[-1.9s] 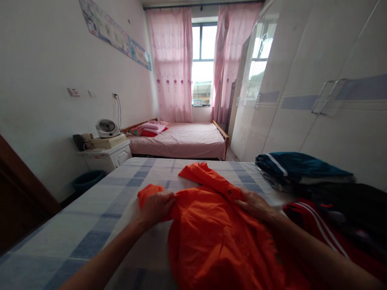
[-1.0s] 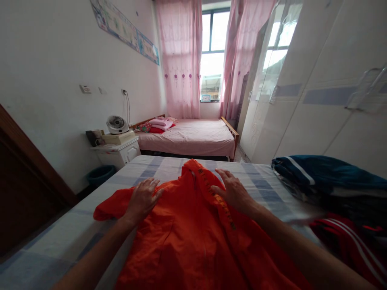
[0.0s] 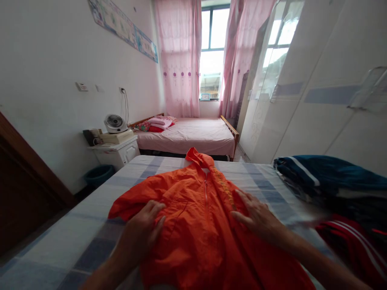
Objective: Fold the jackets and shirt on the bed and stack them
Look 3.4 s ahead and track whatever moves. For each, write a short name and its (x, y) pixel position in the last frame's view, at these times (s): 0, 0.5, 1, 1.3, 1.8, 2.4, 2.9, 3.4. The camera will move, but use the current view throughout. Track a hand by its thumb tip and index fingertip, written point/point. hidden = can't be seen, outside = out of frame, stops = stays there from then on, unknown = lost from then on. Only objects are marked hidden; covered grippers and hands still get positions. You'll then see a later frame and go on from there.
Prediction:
orange jacket: (203, 222) (211, 227) (209, 229) (209, 233) (212, 224) (210, 245) (214, 257) (224, 269)
left hand: (164, 214)/(167, 206) (141, 277)/(160, 231) (155, 226)/(155, 210) (157, 247)/(155, 214) (127, 238)/(139, 215) (124, 284)/(138, 271) outside/(150, 276) (233, 260)/(237, 231)
right hand: (235, 207)/(234, 189) (294, 205)/(284, 197) outside/(242, 256) outside/(240, 274) (326, 253)/(304, 224) (307, 277)/(284, 246) outside/(314, 261) (323, 219)/(317, 222)

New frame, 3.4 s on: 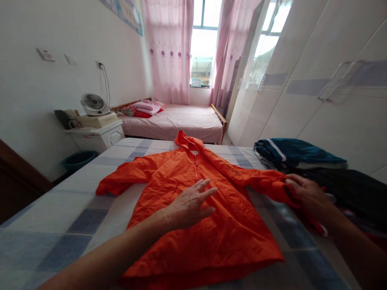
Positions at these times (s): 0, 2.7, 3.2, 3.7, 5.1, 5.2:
orange jacket: (206, 216) (205, 187) (200, 198) (198, 187) (194, 200) (194, 201)
left hand: (213, 212)/(218, 193) (220, 148)/(216, 148) (216, 187)/(218, 176) (212, 215)/(213, 193) (168, 196)/(181, 190) (165, 189)/(176, 182)

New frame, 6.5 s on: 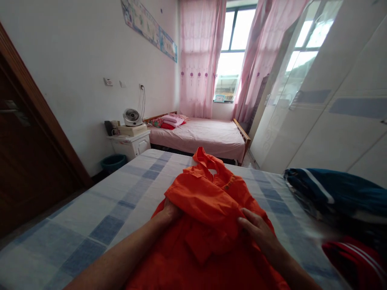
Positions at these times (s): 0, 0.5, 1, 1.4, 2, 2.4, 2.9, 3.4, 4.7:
orange jacket: (209, 226) (214, 221) (207, 220) (206, 217) (214, 189) (207, 193) (211, 188) (206, 197) (213, 196)
left hand: (186, 195)/(188, 192) (181, 186)/(185, 188) (194, 206)/(194, 195) (195, 206)/(193, 194) (193, 207)/(196, 193) (195, 207)/(195, 194) (195, 209)/(198, 189) (195, 206)/(195, 195) (217, 193)/(219, 197)
right hand: (238, 217)/(237, 224) (238, 203)/(232, 193) (199, 186)/(197, 187) (192, 176)/(193, 178) (192, 184)/(191, 185) (200, 176)/(199, 178) (184, 183)/(181, 179) (207, 213)/(205, 201) (214, 210)/(207, 201)

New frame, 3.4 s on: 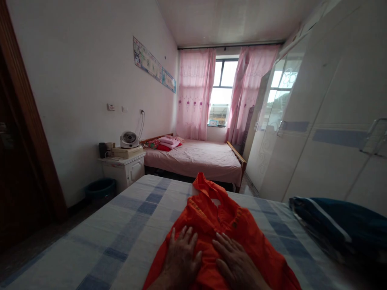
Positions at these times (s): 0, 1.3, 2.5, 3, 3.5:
orange jacket: (213, 238) (221, 237) (217, 241) (215, 241) (202, 237)
left hand: (202, 252)/(199, 235) (225, 233)/(228, 237) (225, 233)/(228, 237) (225, 231)/(227, 237) (225, 238)/(227, 235)
right hand: (217, 262)/(211, 243) (224, 257)/(214, 244) (224, 258)/(214, 248) (225, 232)/(221, 236) (198, 190)/(207, 181)

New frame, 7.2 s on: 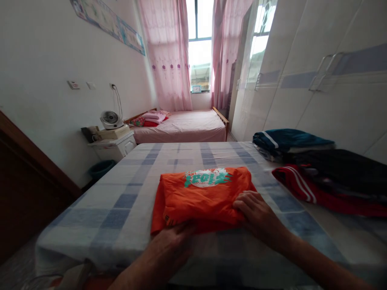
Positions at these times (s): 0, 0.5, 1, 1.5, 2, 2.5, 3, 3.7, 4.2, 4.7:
orange jacket: (204, 197) (207, 208) (203, 202) (206, 200) (208, 200) (205, 203) (266, 139) (340, 164) (339, 161) (328, 171)
left hand: (188, 249)/(199, 228) (208, 186)/(208, 173) (191, 184)/(187, 176) (190, 184)/(186, 177) (189, 184)/(185, 177) (189, 185)/(185, 179) (194, 179)/(192, 173) (192, 188)/(192, 182) stops
right hand: (235, 214)/(232, 213) (205, 184)/(201, 170) (220, 181)/(225, 173) (237, 184)/(240, 175) (242, 177)/(240, 177) (232, 192)/(232, 185) (293, 115)/(291, 110) (299, 149)/(298, 148) (309, 157)/(307, 151) (373, 150)/(375, 150)

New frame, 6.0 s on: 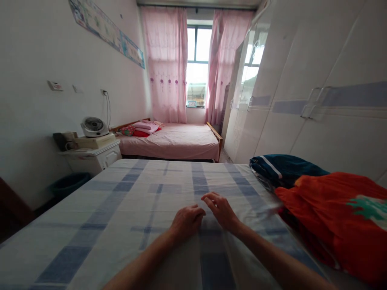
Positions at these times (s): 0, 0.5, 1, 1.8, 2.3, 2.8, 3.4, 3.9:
right hand: (206, 200)/(201, 203) (203, 210)/(199, 213) stops

